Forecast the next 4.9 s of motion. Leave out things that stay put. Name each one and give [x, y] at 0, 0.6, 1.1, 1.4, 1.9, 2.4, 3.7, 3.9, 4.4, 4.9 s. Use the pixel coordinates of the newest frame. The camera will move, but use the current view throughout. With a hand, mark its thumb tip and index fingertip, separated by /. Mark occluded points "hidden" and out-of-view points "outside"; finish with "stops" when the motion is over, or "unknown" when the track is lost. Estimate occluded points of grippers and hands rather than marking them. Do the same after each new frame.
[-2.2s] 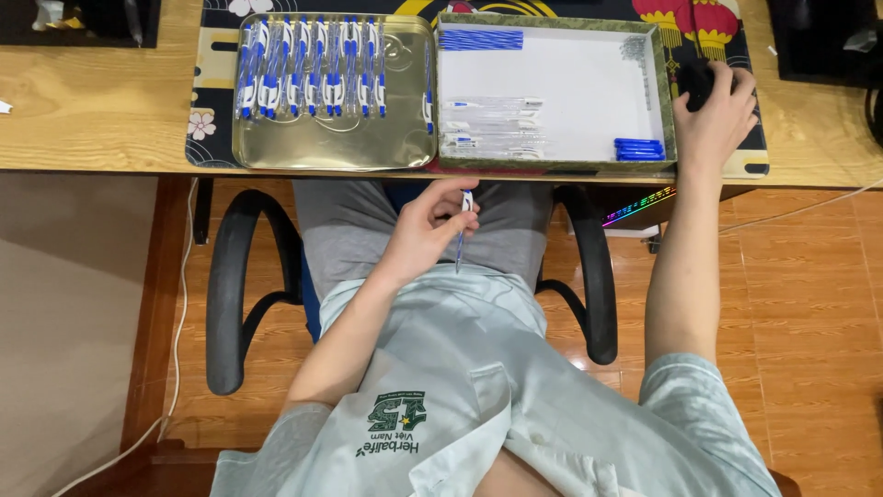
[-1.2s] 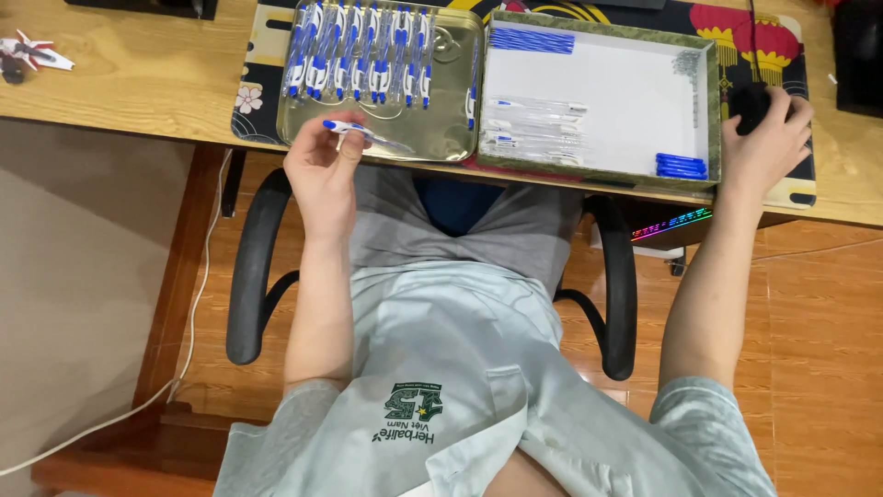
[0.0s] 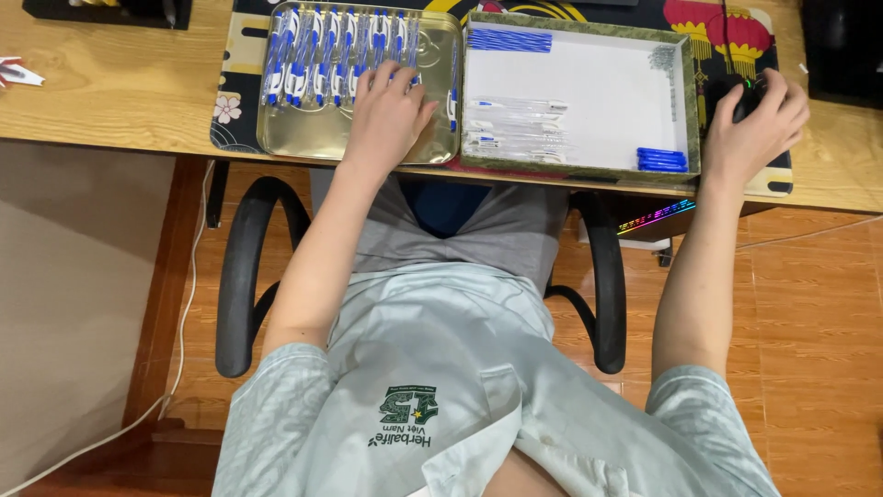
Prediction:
clear pen barrel with white clip: [519, 105] [519, 105] [522, 104] [523, 103] [553, 46] [486, 86] [484, 189] [488, 189] [484, 185] [480, 194]
small metal spring: hidden hidden hidden hidden hidden hidden hidden hidden [652, 58] [554, 133]
left hand: [435, 101]/[418, 95] [488, 101]/[509, 97] [479, 97]/[489, 113] [499, 97]/[491, 111] [532, 63]/[532, 60] [480, 115]/[475, 95] [479, 197]/[480, 194] [482, 198]/[483, 195] [478, 198]/[487, 185] [480, 203]/[480, 186]
right hand: [742, 90]/[763, 76] [702, 113]/[720, 85] [708, 112]/[728, 89] [707, 113]/[727, 90] [745, 96]/[760, 83] [647, 65]/[631, 71] [662, 67]/[669, 69] [674, 64]/[674, 65] [678, 49]/[675, 44] [562, 144]/[554, 131]

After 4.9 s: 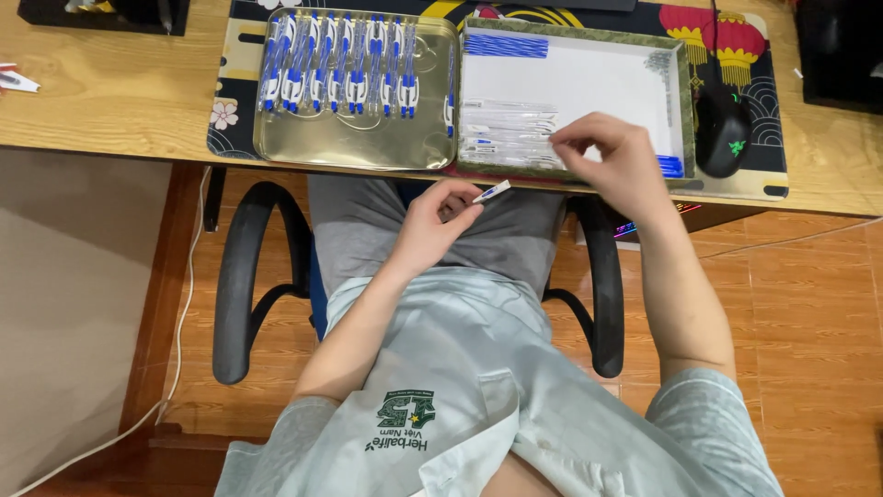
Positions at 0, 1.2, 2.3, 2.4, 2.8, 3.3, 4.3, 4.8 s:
clear pen barrel with white clip: [476, 202] [475, 204] [477, 209] [476, 209] [475, 210] [469, 205] [454, 177] [456, 188]
small metal spring: [550, 139] [510, 185] hidden hidden hidden hidden hidden hidden
thin blue ink refill: hidden hidden hidden hidden [492, 45] [503, 51] [534, 118] hidden
left hand: [477, 209]/[477, 192] [474, 208]/[477, 193] [482, 214]/[484, 204] [481, 214]/[483, 204] [480, 215]/[482, 205] [479, 211]/[474, 203] [465, 181]/[472, 164] [467, 189]/[472, 172]
right hand: [558, 150]/[551, 138] [513, 188]/[507, 178] [503, 51]/[508, 52] [509, 50]/[508, 49] [519, 49]/[513, 49] [509, 55]/[507, 58] [531, 115]/[571, 80] [629, 141]/[627, 133]

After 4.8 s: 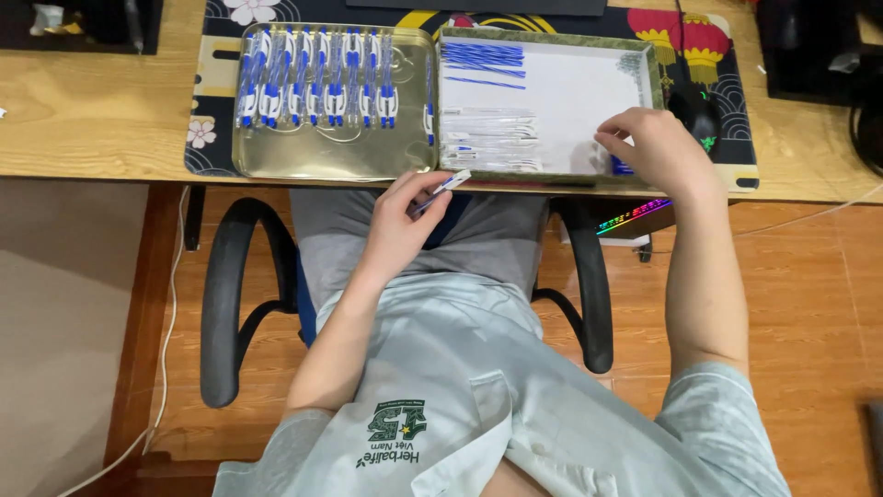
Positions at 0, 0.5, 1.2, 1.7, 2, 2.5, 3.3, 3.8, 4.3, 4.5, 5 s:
clear pen barrel with white clip: [436, 195] [442, 198] [447, 216] [444, 221] [445, 222] [445, 222] [449, 230] [449, 235] [455, 234] [461, 232] [466, 238]
blue pen plunger: hidden [629, 157] [476, 199] [483, 203] [484, 205] [478, 209] [494, 220] [494, 219] [493, 218] [493, 216] [456, 139]
left hand: [447, 195]/[451, 178] [449, 201]/[452, 185] [461, 210]/[469, 194] [463, 209]/[466, 200] [466, 213]/[469, 204] [463, 218]/[467, 206] [471, 228]/[475, 211] [474, 236]/[475, 222] [467, 228]/[477, 215] [470, 228]/[483, 214] [482, 237]/[492, 217]
right hand: [602, 140]/[600, 133] [616, 157]/[617, 153] [488, 192]/[492, 180] [492, 197]/[498, 187] [483, 203]/[487, 189] [486, 206]/[490, 200] [483, 224]/[480, 159] [449, 244]/[453, 168] [518, 209]/[509, 149] [502, 220]/[494, 159] [494, 237]/[481, 159]

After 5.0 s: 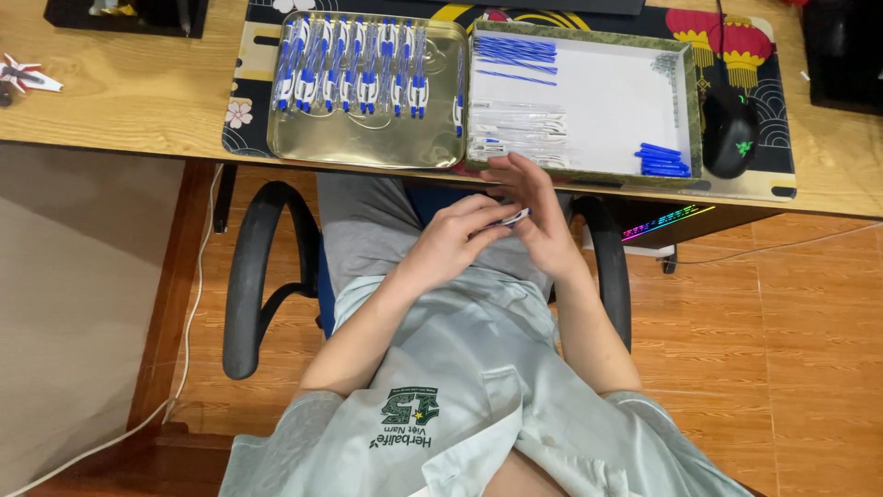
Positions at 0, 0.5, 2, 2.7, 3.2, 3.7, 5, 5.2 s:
clear pen barrel with white clip: [494, 225] [440, 88] [422, 61] [434, 63] stops
blue pen plunger: [488, 130] [460, 61] hidden [436, 27] stops
clear pen barrel with white clip: [517, 108] [517, 108] [517, 108] [519, 110] [516, 82] [481, 82] [478, 189] [474, 185]
left hand: [508, 229]/[520, 210] [446, 95]/[446, 68] [438, 56]/[434, 64] [481, 98]/[479, 118] [513, 84]/[517, 82] [455, 85]/[458, 79] [480, 204]/[468, 205] [482, 201]/[481, 200]
right hand: [522, 228]/[513, 151] [548, 192]/[546, 149] [584, 161]/[573, 144] [658, 121]/[639, 120] [673, 116]/[652, 114] [727, 84]/[720, 108] [678, 104]/[667, 112] [665, 90]/[669, 100]

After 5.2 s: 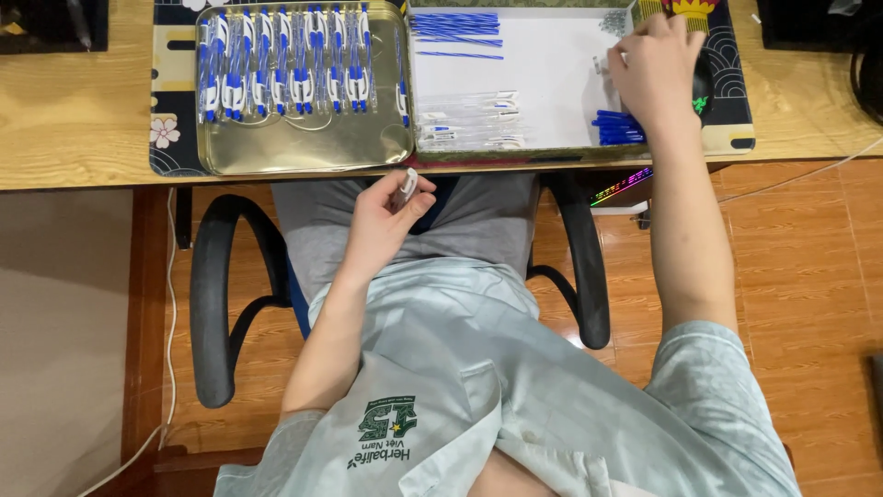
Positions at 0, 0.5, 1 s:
clear pen barrel with white clip: [406, 191] [408, 210] [407, 220]
small metal spring: [606, 58] [510, 97] [447, 202]
right hand: [613, 48]/[620, 59] [519, 105]/[513, 103] [452, 206]/[440, 199]

